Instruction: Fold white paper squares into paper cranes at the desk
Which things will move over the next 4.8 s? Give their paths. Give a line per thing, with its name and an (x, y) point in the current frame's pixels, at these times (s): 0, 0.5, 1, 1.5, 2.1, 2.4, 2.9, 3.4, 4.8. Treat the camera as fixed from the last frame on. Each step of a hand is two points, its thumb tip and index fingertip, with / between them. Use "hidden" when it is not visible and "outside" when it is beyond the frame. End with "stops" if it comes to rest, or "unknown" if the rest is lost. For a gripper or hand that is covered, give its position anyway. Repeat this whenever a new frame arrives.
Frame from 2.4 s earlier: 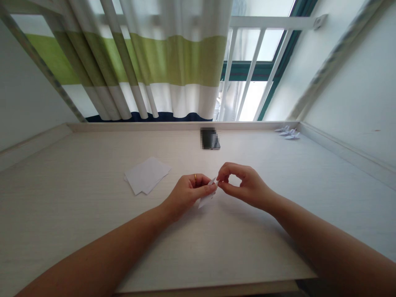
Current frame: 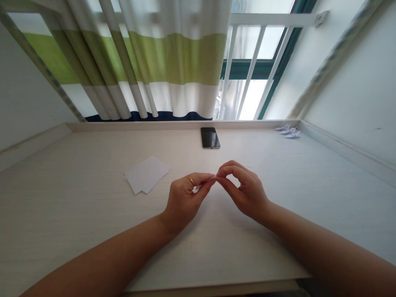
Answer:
white paper crane: (209, 181) (210, 182) (208, 182) (208, 182) (214, 174) (215, 179) (216, 188) (219, 185) (219, 195)
left hand: (213, 182)/(216, 177) (215, 183)/(218, 179) (216, 181)/(217, 182) (216, 181)/(216, 182) (213, 174)/(209, 179) (215, 178)/(216, 184) (215, 185)/(211, 193) (216, 182)/(212, 193) (218, 190)/(212, 197)
right hand: (220, 176)/(220, 181) (220, 177)/(219, 179) (220, 177)/(220, 182) (216, 178)/(217, 182) (225, 173)/(226, 180) (229, 168)/(221, 174) (216, 181)/(221, 193) (222, 164)/(219, 185) (214, 140)/(218, 142)

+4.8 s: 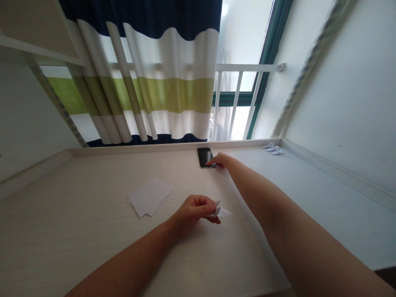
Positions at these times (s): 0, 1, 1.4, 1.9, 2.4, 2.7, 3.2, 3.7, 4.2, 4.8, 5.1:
white paper crane: (218, 211) (213, 199) (214, 201) (214, 202) (215, 200) (211, 194) (211, 194) (215, 200) stops
left hand: (217, 206)/(212, 214) (211, 197)/(211, 203) (212, 198)/(212, 205) (213, 198)/(212, 205) (213, 198)/(212, 204) (209, 193)/(210, 199) (211, 194)/(208, 203) (215, 199)/(211, 207) (210, 197)/(206, 207) stops

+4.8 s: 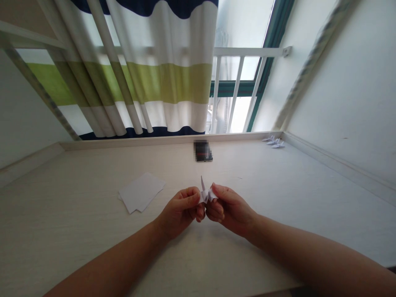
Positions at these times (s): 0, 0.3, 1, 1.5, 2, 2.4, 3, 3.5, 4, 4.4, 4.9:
white paper crane: (206, 195) (205, 195) (205, 198) (200, 197) (202, 197) (203, 196) (199, 184) (208, 192) stops
left hand: (201, 193)/(197, 204) (200, 193)/(196, 204) (199, 196)/(196, 204) (195, 194)/(191, 204) (195, 196)/(193, 205) (195, 194)/(191, 205) (196, 185)/(194, 194) (208, 196)/(209, 204) (207, 198)/(209, 206) (204, 200)/(207, 207) (204, 198)/(204, 205)
right hand: (213, 183)/(220, 205) (214, 184)/(223, 202) (219, 189)/(226, 207) (215, 190)/(220, 205) (220, 190)/(223, 202) (218, 195)/(223, 200) (217, 184)/(217, 179) (217, 188)/(216, 192) (219, 189)/(219, 194) stops

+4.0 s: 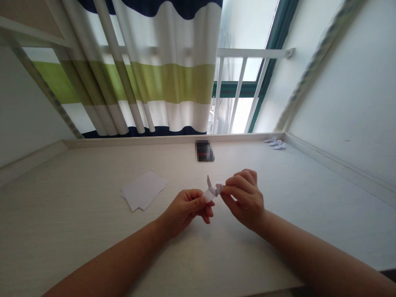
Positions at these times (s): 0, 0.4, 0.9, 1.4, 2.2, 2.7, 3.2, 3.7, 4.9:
left hand: (209, 197)/(211, 205) (207, 198)/(210, 206) (206, 197)/(207, 204) (206, 198)/(204, 203) (206, 201)/(206, 205) (207, 206)/(204, 210) (208, 198)/(204, 186) (212, 200)/(203, 188) (213, 203)/(210, 195)
right hand: (221, 188)/(222, 194) (221, 188)/(223, 194) (221, 187)/(223, 193) (222, 187)/(224, 194) (222, 188)/(224, 195) (223, 188)/(224, 195) (220, 191)/(218, 196) (220, 185)/(216, 177) (219, 185)/(216, 186)

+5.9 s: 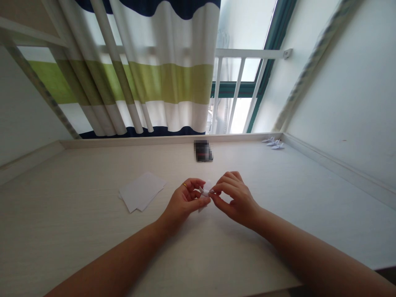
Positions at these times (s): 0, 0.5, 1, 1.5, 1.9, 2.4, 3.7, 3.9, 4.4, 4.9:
white paper crane: (206, 194) (212, 183) (280, 160) (287, 155) (284, 151) hidden (282, 153) (282, 153) (283, 153) (284, 147)
left hand: (210, 199)/(204, 184) (204, 188)/(198, 174) (211, 198)/(208, 194) (210, 201)/(208, 198) (208, 201)/(207, 199) (208, 202)/(207, 199) (208, 203)/(207, 200) (208, 204)/(208, 200) (208, 204)/(208, 201) (210, 200)/(209, 199)
right hand: (213, 192)/(214, 195) (221, 177)/(223, 183) (285, 156)/(283, 158) (291, 153)/(293, 151) (288, 151)/(291, 150) unknown

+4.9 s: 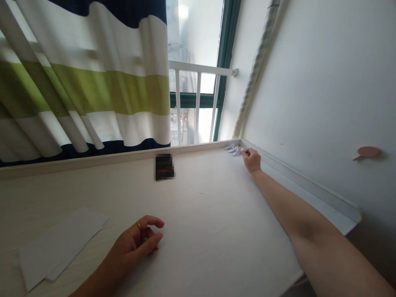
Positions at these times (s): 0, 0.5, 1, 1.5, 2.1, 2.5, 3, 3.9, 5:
white paper crane: (240, 153) (162, 216) (160, 220) (158, 237) (159, 239) (157, 244) (159, 239) hidden (250, 155)
left hand: (161, 232)/(163, 227) (159, 224)/(164, 216) (158, 224)/(155, 206) (156, 227)/(163, 223) (157, 225)/(163, 212) (156, 221)/(158, 205) (154, 217)/(156, 208) (158, 220)/(159, 214) (159, 220)/(160, 213)
right hand: (243, 151)/(241, 152) (167, 219)/(171, 226) (166, 221)/(172, 227) (166, 228)/(172, 233) (167, 232)/(172, 237) (166, 238)/(170, 242) (168, 232)/(172, 237) unknown

